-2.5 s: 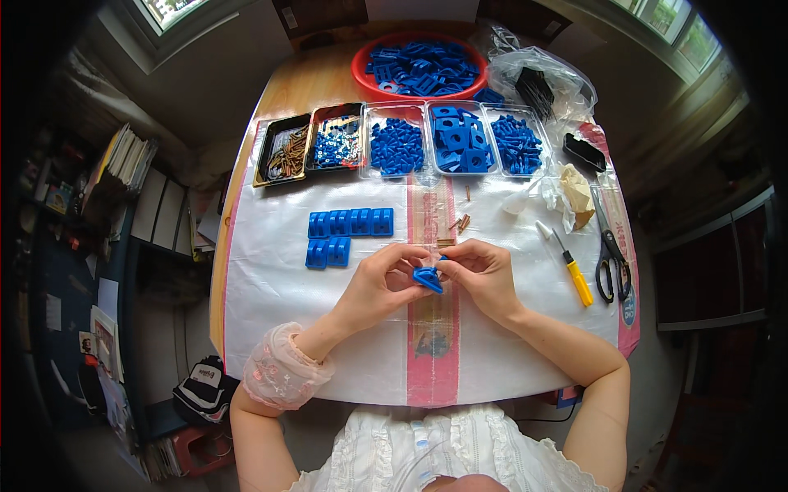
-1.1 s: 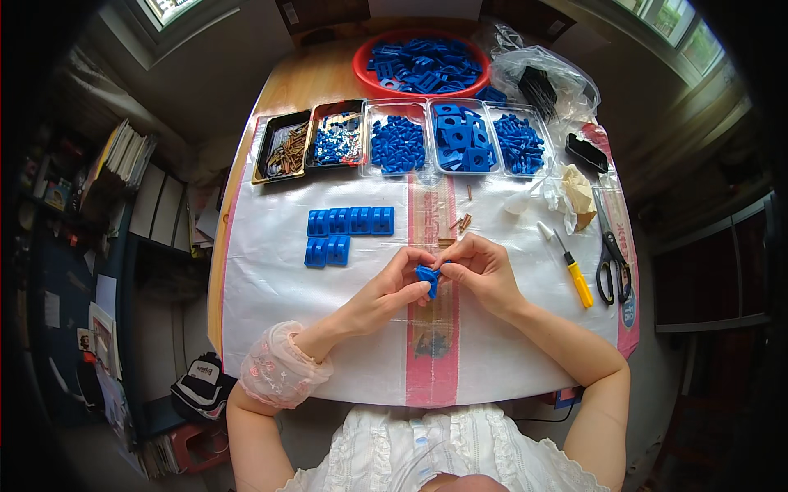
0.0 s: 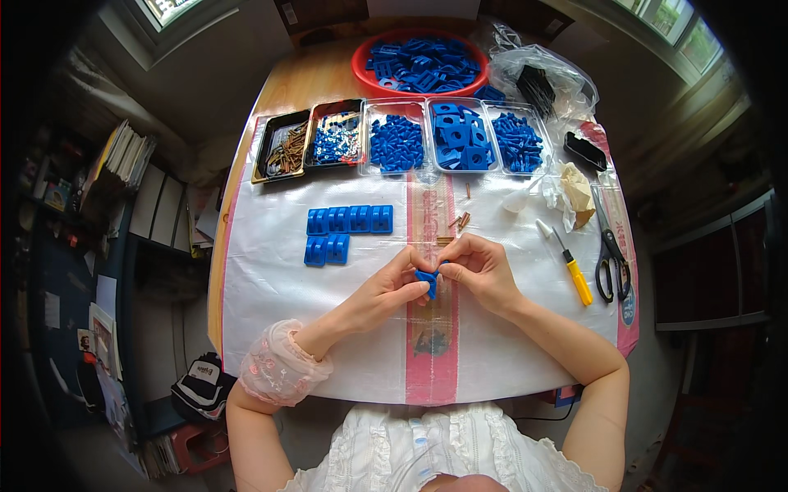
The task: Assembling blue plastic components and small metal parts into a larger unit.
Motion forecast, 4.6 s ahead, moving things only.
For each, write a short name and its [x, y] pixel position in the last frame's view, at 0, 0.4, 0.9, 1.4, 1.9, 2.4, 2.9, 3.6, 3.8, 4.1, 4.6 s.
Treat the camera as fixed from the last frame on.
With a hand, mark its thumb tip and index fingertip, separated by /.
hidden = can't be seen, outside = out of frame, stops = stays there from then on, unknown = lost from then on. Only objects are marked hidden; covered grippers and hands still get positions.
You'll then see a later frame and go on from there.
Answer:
blue plastic base plate: [427, 282] [429, 279] [408, 252] [412, 253] [415, 255] [416, 257] [420, 263] [423, 260] [425, 257] [425, 264] [426, 263]
small blue plastic stem: [440, 267] [441, 263] [411, 232] [414, 234] [417, 234] [419, 238] [427, 246] [427, 250] [426, 243] [429, 244] [422, 254]
thin copper pin: [445, 244] [445, 244] [445, 244] [444, 245] [445, 244] [449, 236] [432, 270] [434, 269] stops
left hand: [427, 285]/[431, 274] [428, 284]/[431, 267] [411, 258]/[402, 242] [415, 261]/[402, 244] [416, 261]/[405, 245] [419, 264]/[417, 244] [425, 275]/[417, 255] [427, 279]/[417, 251] [414, 265]/[407, 239] [418, 272]/[419, 239] [420, 270]/[412, 231]
right hand: [443, 269]/[443, 261] [443, 268]/[442, 257] [466, 239]/[466, 233] [449, 253]/[449, 247] [452, 255]/[454, 249] [454, 245]/[446, 226] [442, 279]/[442, 273] [439, 275]/[447, 274] [442, 266]/[447, 263] [445, 264]/[449, 259] [444, 271]/[446, 267]

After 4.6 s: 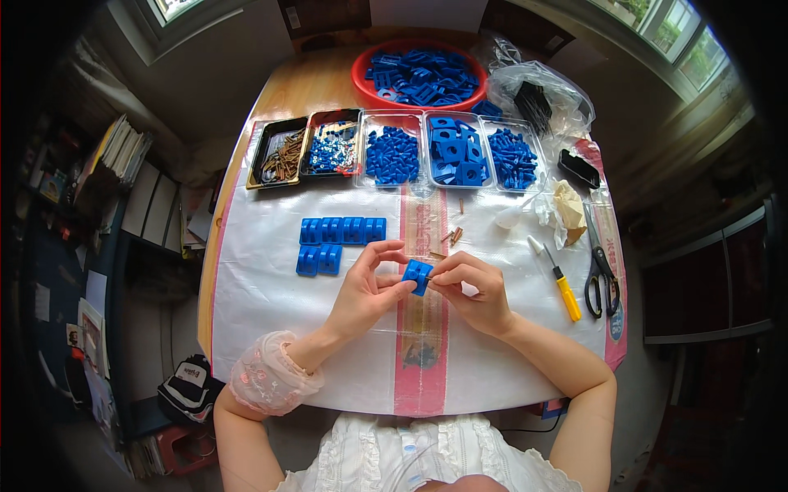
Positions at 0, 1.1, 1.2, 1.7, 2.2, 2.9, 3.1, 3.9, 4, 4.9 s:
left hand: [412, 284]/[405, 244] [410, 281]/[414, 270] [409, 280]/[414, 270] [409, 280]/[414, 269] [409, 281]/[413, 270] [409, 282]/[414, 271] [409, 280]/[412, 267] [408, 287]/[411, 272] stops

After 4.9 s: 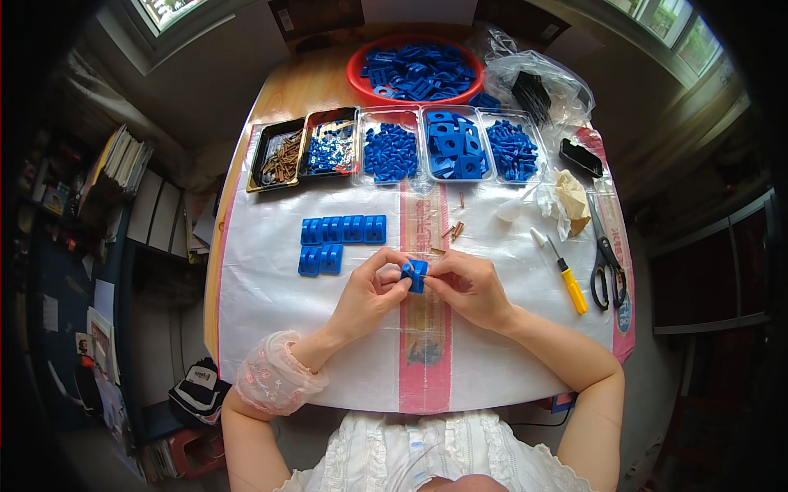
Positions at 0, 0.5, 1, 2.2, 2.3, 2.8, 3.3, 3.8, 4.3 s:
thin copper pin: [424, 277] [423, 275] [436, 262] [427, 276] stops
right hand: [429, 283]/[432, 276] [433, 279]/[438, 278] [444, 268]/[448, 267] [438, 279]/[441, 278] [436, 279]/[440, 276] [435, 276]/[437, 272] stops

